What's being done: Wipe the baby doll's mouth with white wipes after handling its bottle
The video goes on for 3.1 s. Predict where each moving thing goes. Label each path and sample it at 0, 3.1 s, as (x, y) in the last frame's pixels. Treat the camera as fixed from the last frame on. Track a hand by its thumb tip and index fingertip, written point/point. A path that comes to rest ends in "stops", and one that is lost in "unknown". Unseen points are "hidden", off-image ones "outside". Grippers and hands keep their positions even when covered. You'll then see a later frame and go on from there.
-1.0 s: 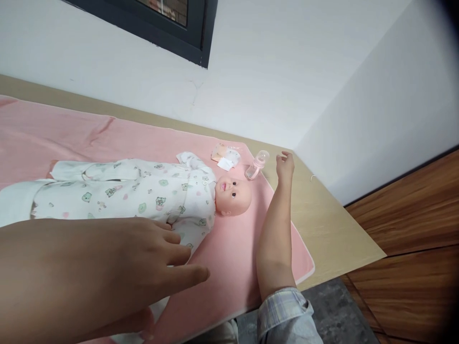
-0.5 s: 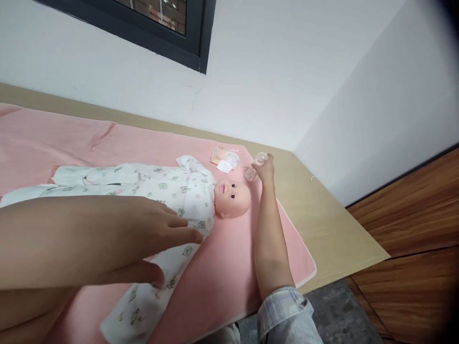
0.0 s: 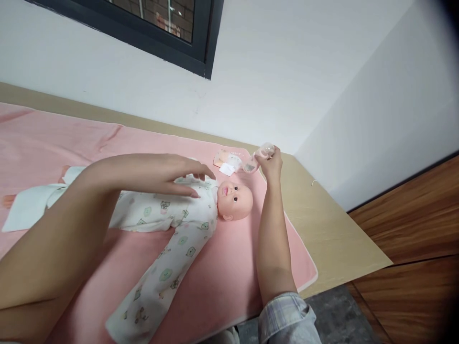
clear baby bottle with pink handles: (255, 161) (140, 149)
clear bottle cap: (268, 150) (247, 178)
right hand: (257, 156)/(267, 147) (258, 171)/(257, 169)

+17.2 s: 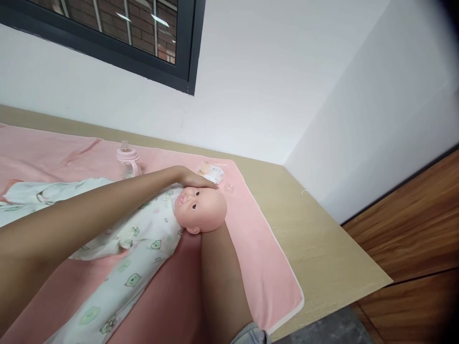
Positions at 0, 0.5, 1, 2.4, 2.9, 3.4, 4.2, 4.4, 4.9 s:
baby doll in white printed pajamas: hidden (120, 234) (123, 236) (110, 229) stops
white wipe: (211, 179) hidden hidden (192, 183) (192, 203) (194, 208) (195, 201) stops

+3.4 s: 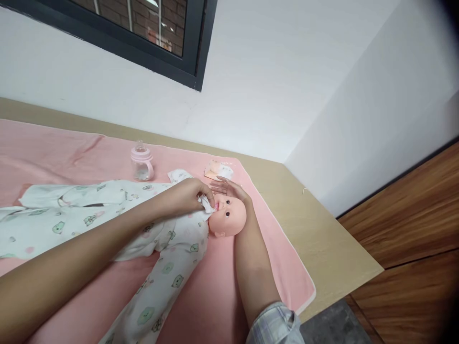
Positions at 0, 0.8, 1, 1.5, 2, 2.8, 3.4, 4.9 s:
white wipe: (206, 207) (206, 200) (206, 200) (208, 200) (210, 199) (213, 203) (211, 200) (204, 200)
left hand: (199, 205)/(213, 210) (201, 200)/(213, 201) (203, 199)/(214, 200) (205, 196)/(218, 199) (206, 197)/(218, 200) (206, 203)/(221, 204) (205, 198)/(220, 201) (201, 200)/(214, 203)

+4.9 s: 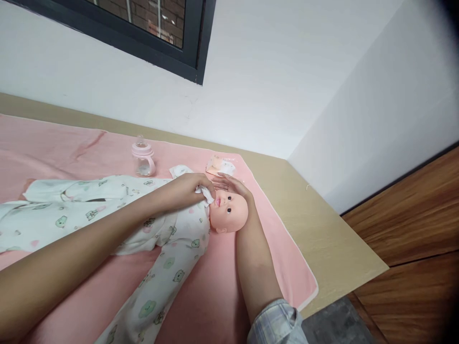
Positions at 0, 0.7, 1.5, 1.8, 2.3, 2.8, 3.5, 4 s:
white wipe: (206, 196) (208, 194) (212, 199) (214, 197) (200, 176) (195, 176) (224, 164) (223, 176)
left hand: (202, 196)/(215, 199) (202, 192)/(215, 193) (205, 196)/(220, 199) (208, 192)/(222, 195) (201, 173)/(203, 161) (199, 172)/(199, 160) (196, 163)/(192, 152) (188, 155)/(184, 146)
right hand: (224, 175)/(218, 174) (224, 176)/(218, 174) (224, 177)/(219, 174) (224, 177)/(219, 174) (237, 169)/(231, 171) (208, 176)/(195, 172) (234, 162)/(229, 160) (229, 176)/(228, 169)

